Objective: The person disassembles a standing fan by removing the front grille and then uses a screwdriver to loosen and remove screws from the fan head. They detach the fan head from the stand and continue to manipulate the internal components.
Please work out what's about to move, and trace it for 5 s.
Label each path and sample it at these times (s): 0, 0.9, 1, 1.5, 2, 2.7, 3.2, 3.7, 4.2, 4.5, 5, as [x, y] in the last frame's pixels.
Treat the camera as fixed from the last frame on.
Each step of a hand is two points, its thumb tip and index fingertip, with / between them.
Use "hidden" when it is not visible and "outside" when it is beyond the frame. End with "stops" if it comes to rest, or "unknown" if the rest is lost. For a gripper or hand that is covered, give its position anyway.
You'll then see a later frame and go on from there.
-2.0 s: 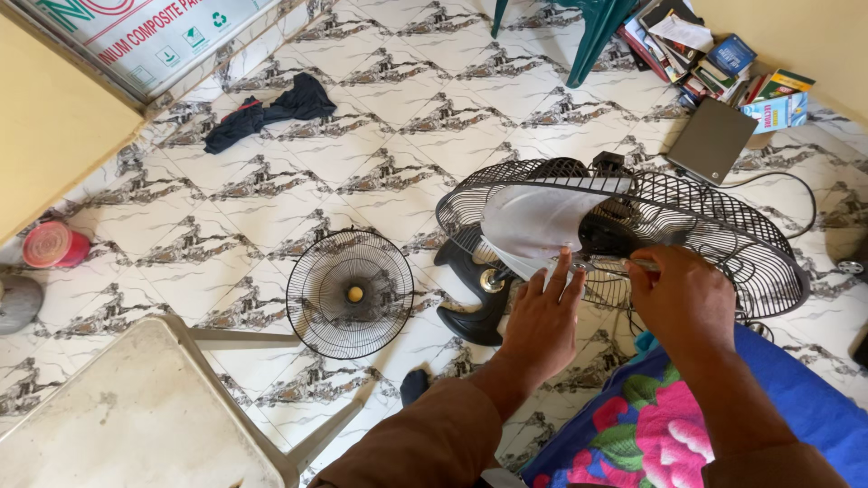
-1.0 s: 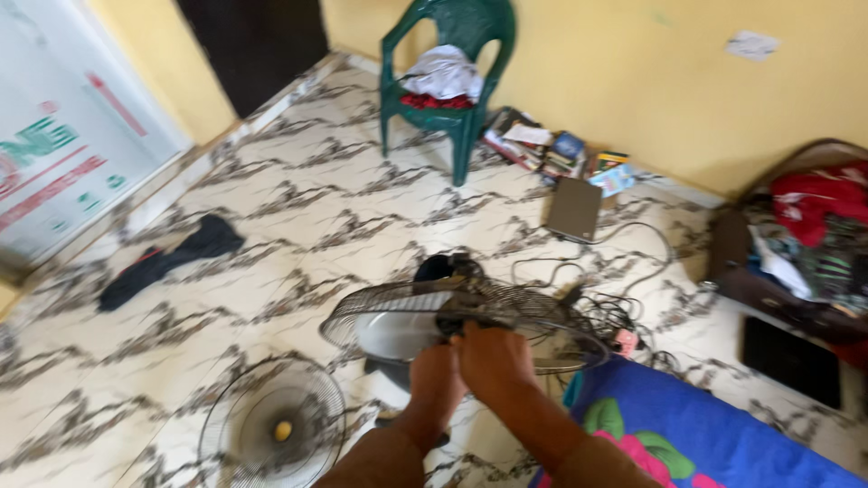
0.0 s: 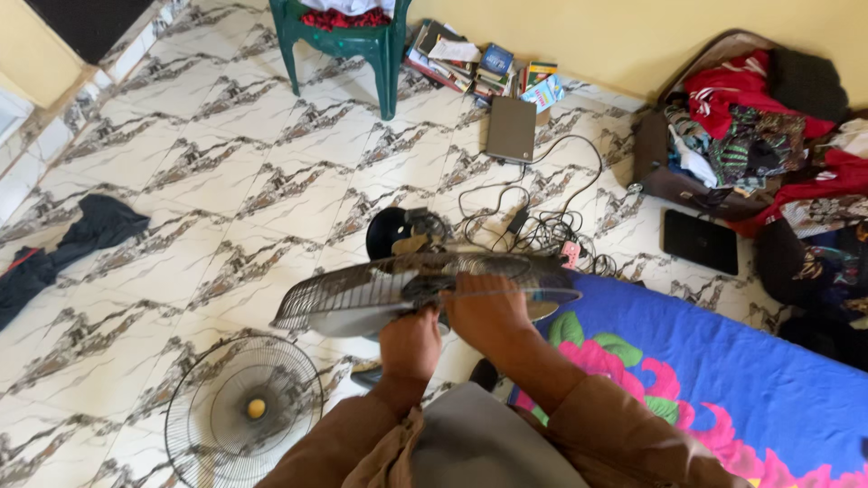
left hand: [437, 317]/[435, 317] [438, 305]/[441, 294] [437, 304]/[441, 296] [429, 310]/[430, 311] [436, 319]/[433, 329] [439, 311]/[437, 308] [445, 314]/[444, 308] [442, 313]/[444, 298] [446, 314]/[447, 301] [446, 316]/[444, 322] [444, 315]/[445, 306]
right hand: [441, 298]/[463, 293] [438, 305]/[456, 296] [437, 304]/[455, 295] [438, 306]/[455, 296] [463, 321]/[478, 312] [448, 315]/[461, 305] [455, 301]/[468, 291] [456, 306]/[467, 295] [458, 303]/[468, 292] [447, 304]/[456, 293] [454, 319]/[462, 306]

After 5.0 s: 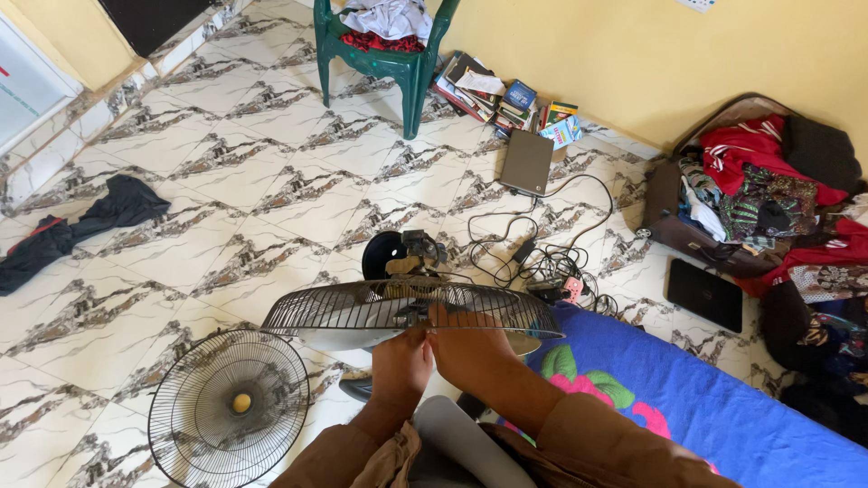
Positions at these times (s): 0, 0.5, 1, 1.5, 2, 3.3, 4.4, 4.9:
clear-handled screwdriver: hidden hidden hidden hidden hidden [541, 314] [490, 299] [541, 279]
grey fan blades with black hub: [411, 319] [414, 323] [414, 325] [414, 328] [409, 324] [433, 311] stops
left hand: [426, 341]/[429, 331] [428, 339]/[430, 332] [430, 340]/[427, 326] [432, 336]/[427, 336] [425, 341]/[423, 344] [507, 344]/[491, 349] [465, 322]/[449, 291] [479, 310]/[468, 278]
right hand: [436, 346]/[446, 334] [437, 342]/[446, 328] [441, 340]/[448, 326] [442, 341]/[449, 326] [423, 344]/[428, 329] [543, 319]/[516, 314] [495, 314]/[477, 289] [537, 298]/[527, 283]

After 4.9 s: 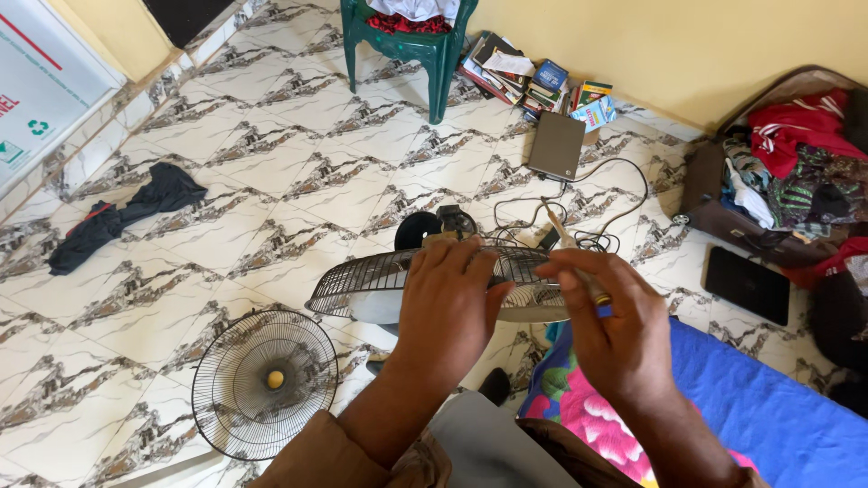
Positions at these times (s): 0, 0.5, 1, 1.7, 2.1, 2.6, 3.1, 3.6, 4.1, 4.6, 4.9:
clear-handled screwdriver: [572, 253] [635, 314] [537, 326] [506, 309] [509, 310] [542, 332] [512, 301] [500, 302] [502, 305] stops
grey fan blades with black hub: [454, 291] [473, 283] [478, 277] [476, 282] [464, 294] [456, 290] [469, 283] [479, 279] [466, 283] stops
left hand: [507, 287]/[496, 255] [514, 347]/[518, 338] [482, 335]/[483, 311] [480, 341]/[495, 318] [472, 339]/[460, 318] [485, 337]/[485, 309] [486, 336]/[499, 295] [468, 339]/[467, 301] [471, 331]/[470, 327] [481, 319]/[491, 315] [474, 329]/[471, 325]
right hand: [568, 273]/[558, 258] [620, 293]/[608, 294] [517, 326]/[530, 322] [524, 332]/[512, 307] [532, 345]/[526, 321] [528, 334]/[533, 326] [523, 319]/[518, 297] [517, 315]/[513, 295] [509, 311]/[514, 301] [509, 306]/[512, 295] [502, 303]/[504, 299]

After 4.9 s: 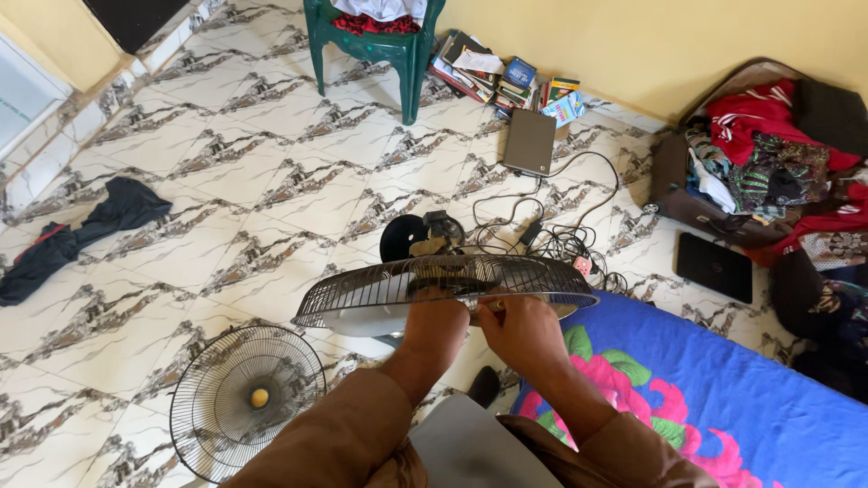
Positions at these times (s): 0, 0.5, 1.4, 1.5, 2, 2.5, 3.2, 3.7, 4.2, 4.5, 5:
clear-handled screwdriver: [486, 309] [477, 308] [479, 309] [476, 307] [468, 307] [464, 309] [467, 309] [466, 309] [465, 308] [457, 312] [451, 311]
left hand: [455, 333]/[451, 329] [450, 309]/[453, 312] [454, 321]/[453, 311] [454, 320]/[454, 311] [451, 301]/[452, 298] [453, 304]/[455, 304] [448, 319]/[449, 319] [449, 314]/[451, 313] [451, 307]/[450, 308] [440, 311]/[441, 312] [445, 308]/[446, 305]
right hand: [480, 307]/[483, 302] [474, 310]/[468, 300] [482, 313]/[471, 301] [474, 311]/[467, 303] [473, 300]/[476, 304] [469, 305]/[468, 309] [470, 305]/[485, 323] [467, 305]/[477, 320] [467, 302]/[480, 310] [463, 303]/[475, 316] [467, 317]/[468, 318]

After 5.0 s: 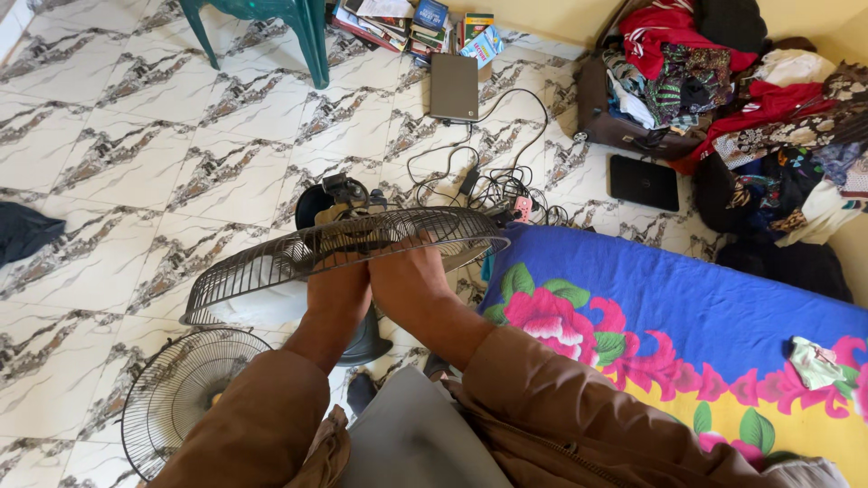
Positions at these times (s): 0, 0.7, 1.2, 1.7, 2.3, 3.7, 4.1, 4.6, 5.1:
clear-handled screwdriver: [367, 274] [357, 274] [354, 277] [354, 286] [353, 296] hidden hidden [409, 303] [351, 322]
grey fan blades with black hub: [346, 260] [340, 259] [319, 274] [312, 282] [309, 284] [322, 278] [315, 299] [305, 306] [305, 306]
left hand: [367, 271]/[367, 268] [338, 284]/[353, 277] [293, 277]/[324, 273] [298, 275]/[319, 264] [333, 306]/[324, 297] [357, 284]/[363, 280] [354, 306]/[363, 299] [361, 334]/[366, 331] [338, 313]/[368, 305]
right hand: [385, 277]/[388, 278] [380, 287]/[373, 274] [370, 275]/[358, 250] [375, 288]/[376, 283] [383, 286]/[381, 272] [382, 278]/[385, 269] [382, 305]/[380, 303] [463, 284]/[441, 281] [419, 351]/[404, 363]

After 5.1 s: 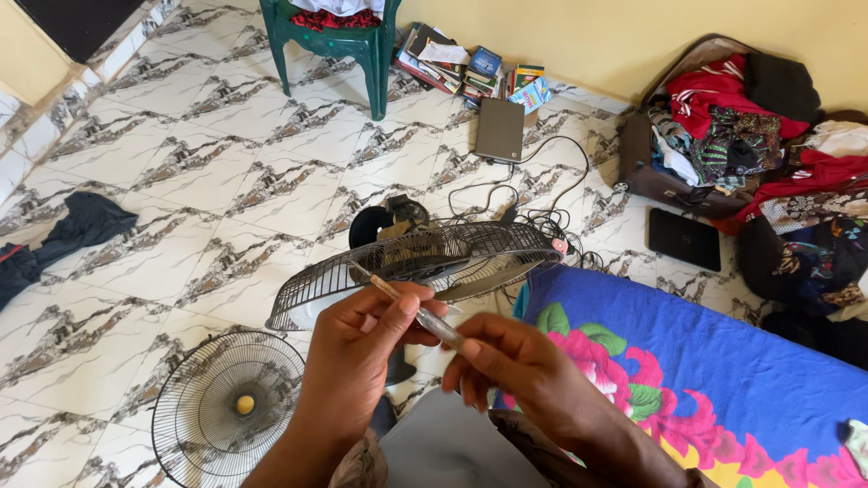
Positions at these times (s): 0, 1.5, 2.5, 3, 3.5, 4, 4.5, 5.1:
clear-handled screwdriver: [414, 310] [444, 298] [443, 292] [437, 293] [436, 293] [425, 294] [421, 299] hidden
grey fan blades with black hub: [418, 267] [411, 269] [413, 276] [407, 276] [407, 281] stops
left hand: [407, 298]/[430, 298] [428, 326]/[433, 287] [421, 323]/[413, 324] [419, 321]/[411, 315] [419, 320]/[412, 309] [419, 320]/[412, 304] stops
right hand: [471, 343]/[453, 356] [464, 305]/[467, 293] [452, 287]/[448, 279] [450, 290]/[454, 292] [447, 286]/[453, 289] [435, 290]/[438, 285] [433, 296]/[447, 296] [436, 300]/[445, 296]

